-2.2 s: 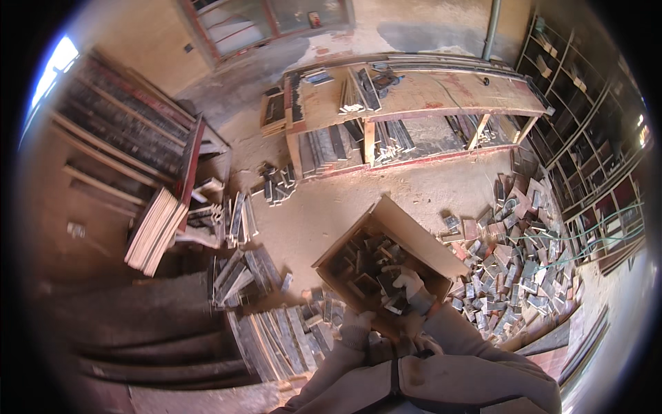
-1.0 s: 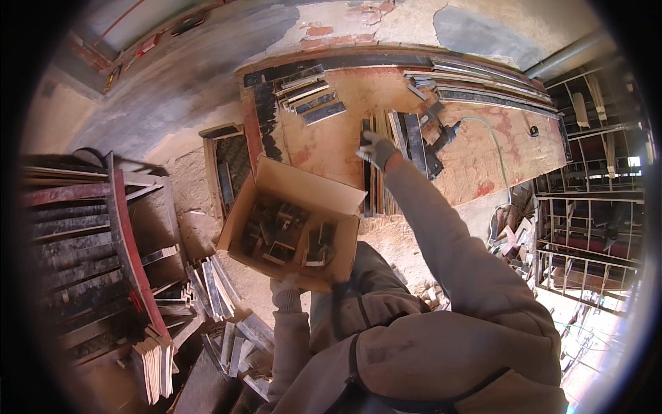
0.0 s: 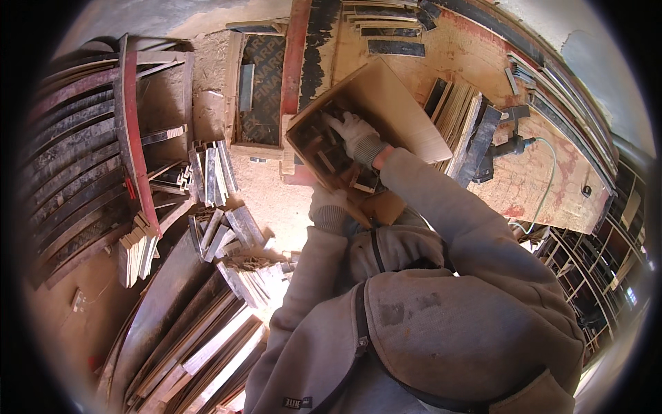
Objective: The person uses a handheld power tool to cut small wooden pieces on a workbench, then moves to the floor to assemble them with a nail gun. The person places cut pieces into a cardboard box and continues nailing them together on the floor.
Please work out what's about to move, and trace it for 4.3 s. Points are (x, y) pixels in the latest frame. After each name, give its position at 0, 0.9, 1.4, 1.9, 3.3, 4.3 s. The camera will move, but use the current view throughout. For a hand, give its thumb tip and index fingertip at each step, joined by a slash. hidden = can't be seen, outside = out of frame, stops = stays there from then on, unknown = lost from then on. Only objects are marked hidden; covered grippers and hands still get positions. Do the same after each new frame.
open cardboard box: (364, 140) (362, 141) (361, 142) (357, 143) stops
right hand: (341, 143)/(326, 118) (386, 171)/(363, 152) (382, 175)/(377, 170) (394, 130)/(385, 114) (410, 129)/(427, 104) (373, 156)/(373, 147)

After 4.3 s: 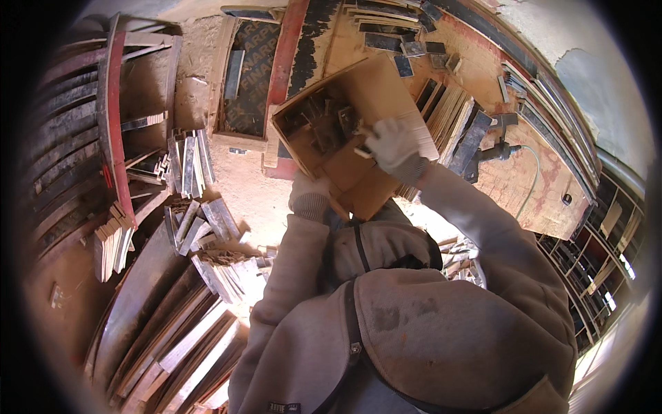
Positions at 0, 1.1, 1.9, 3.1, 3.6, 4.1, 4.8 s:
open cardboard box: (352, 135) (312, 133) (166, 117) hidden hidden hidden hidden
black pneumatic nail gun: (490, 151) (490, 151) (490, 151) (490, 151) (490, 151) (487, 156) (492, 175)
left hand: (327, 171)/(310, 174) (290, 193)/(282, 184) (154, 141)/(153, 138) (288, 194)/(298, 179) (535, 374)/(547, 357) (556, 274)/(558, 261) (469, 199)/(475, 187)
right hand: (370, 146)/(370, 137) (423, 94)/(438, 86) (254, 84)/(272, 68) (296, 115)/(307, 96) (483, 223)/(491, 214) (499, 161)/(498, 153) (504, 184)/(504, 173)

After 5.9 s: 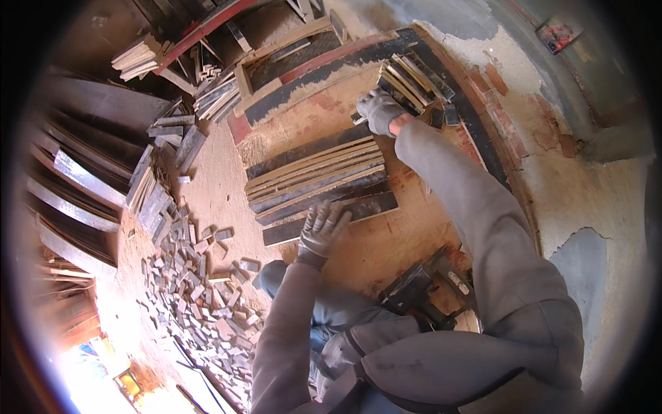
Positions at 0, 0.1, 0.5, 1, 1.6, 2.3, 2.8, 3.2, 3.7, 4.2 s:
black pneumatic nail gun: (422, 290) (422, 290) (422, 290) (443, 275) (450, 271) (470, 262) (446, 233) (438, 236) (453, 257) (456, 264)
long dark plywood strip: (331, 218) (340, 232) (350, 234) (351, 234) (353, 227) (352, 232) (347, 243) (345, 245) (343, 244) (268, 142)
small dark plywood block: (361, 114) (362, 117) (406, 223) (391, 214) (385, 211) (384, 218) (395, 222) (399, 223) (396, 223) (320, 118)
left hand: (339, 227)/(350, 212) (344, 237)/(354, 222) (371, 239)/(362, 215) (402, 227)/(398, 208) (413, 218)/(404, 197) (409, 218)/(404, 202) (397, 226)/(392, 210) (393, 227)/(388, 211) (388, 231)/(387, 213) (348, 133)/(341, 106)
right hand: (373, 115)/(368, 114) (368, 119)/(364, 114) (406, 216)/(417, 217) (439, 282)/(453, 263) (443, 286)/(469, 262) (456, 279)/(457, 266) (430, 260)/(429, 253) (432, 265)/(422, 262) (436, 284)/(440, 273) (457, 280)/(447, 272)

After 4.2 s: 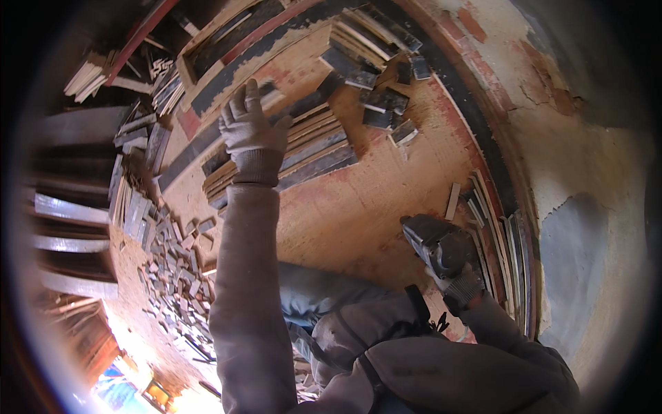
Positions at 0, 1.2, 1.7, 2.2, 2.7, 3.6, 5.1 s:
black pneumatic nail gun: (439, 246) (440, 245) (443, 242) (438, 244) (432, 246) (400, 215) (431, 243)
long dark plywood strip: (214, 136) (233, 117) stops
long dark plywood strip: (305, 172) (307, 201) (308, 203) (311, 195) (312, 195) (300, 202) (293, 207)
small dark plywood block: (403, 132) hidden (356, 190) (355, 188) (356, 189) (358, 193) (356, 195)
left hand: (285, 115)/(268, 86) (347, 204)/(345, 200) (363, 202)/(359, 177) (363, 199)/(364, 175) (362, 196)/(363, 173) (353, 196)/(350, 179) (334, 204)/(330, 183)
right hand: (442, 260)/(431, 251) (452, 247)/(442, 236) (435, 252)/(433, 233) (444, 245)/(430, 237) (422, 267)/(431, 245) (392, 243)/(394, 217) (420, 267)/(426, 247)

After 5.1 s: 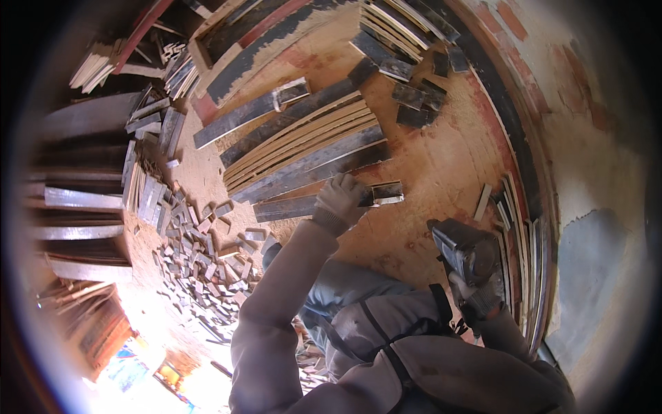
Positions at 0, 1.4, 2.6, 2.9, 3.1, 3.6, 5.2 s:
long dark plywood strip: (321, 203) (267, 77) (267, 77) (267, 77) (267, 77) (267, 77) hidden
long dark plywood strip: (326, 172) (342, 177) (341, 210) (340, 211) (339, 212) (339, 213) (238, 118)
small dark plywood block: (387, 193) (315, 54) (315, 54) (315, 54) (315, 54) (315, 54) hidden
small dark plywood block: hidden hidden (414, 188) (410, 190) (409, 190) (409, 191) (302, 69)
left hand: (367, 204)/(364, 183) (348, 194)/(349, 190) (415, 199)/(408, 177) (409, 203)/(402, 181) (408, 203)/(401, 182) (410, 199)/(403, 181) (311, 128)/(291, 86)
right hand: (449, 273)/(456, 252) (477, 259)/(459, 253) (473, 263)/(468, 245) (461, 271)/(462, 250) (455, 275)/(461, 248) (455, 269)/(453, 246) (455, 264)/(446, 248)

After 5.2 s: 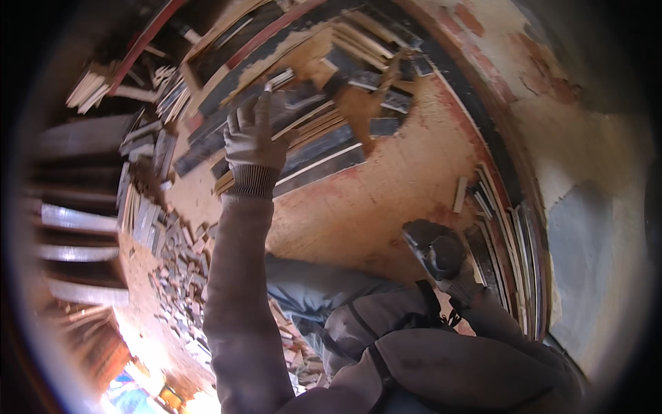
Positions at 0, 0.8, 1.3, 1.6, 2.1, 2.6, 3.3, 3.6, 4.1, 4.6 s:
black pneumatic nail gun: (434, 248) (436, 246) (439, 244) (443, 243) (440, 245) (444, 242) (438, 237) (432, 232) (428, 240) (406, 241)
long dark plywood strip: (228, 131) (234, 96) stops
long dark plywood strip: (316, 173) (316, 173) (300, 178) (323, 210) (327, 207) (328, 208) (330, 211) (329, 211) (324, 219) (320, 219)
small dark plywood block: (384, 126) (341, 168) (353, 153) (377, 198) (378, 194) (380, 193) (381, 195) (381, 197) (380, 203) (376, 203)
left hand: (287, 130)/(268, 95) (345, 178)/(337, 153) (355, 167)/(345, 146) (377, 204)/(376, 185) (384, 204)/(380, 178) (391, 200)/(386, 180) (390, 200)/(385, 180) (389, 200)/(382, 180) (378, 211)/(372, 189) (365, 220)/(350, 187)
right hand: (434, 250)/(425, 238) (431, 263)/(432, 245) (450, 247)/(437, 235) (447, 253)/(441, 233) (433, 261)/(435, 243) (438, 260)/(441, 233) (434, 254)/(433, 231) (424, 248)/(424, 227) (415, 255)/(418, 233) (397, 256)/(399, 242)

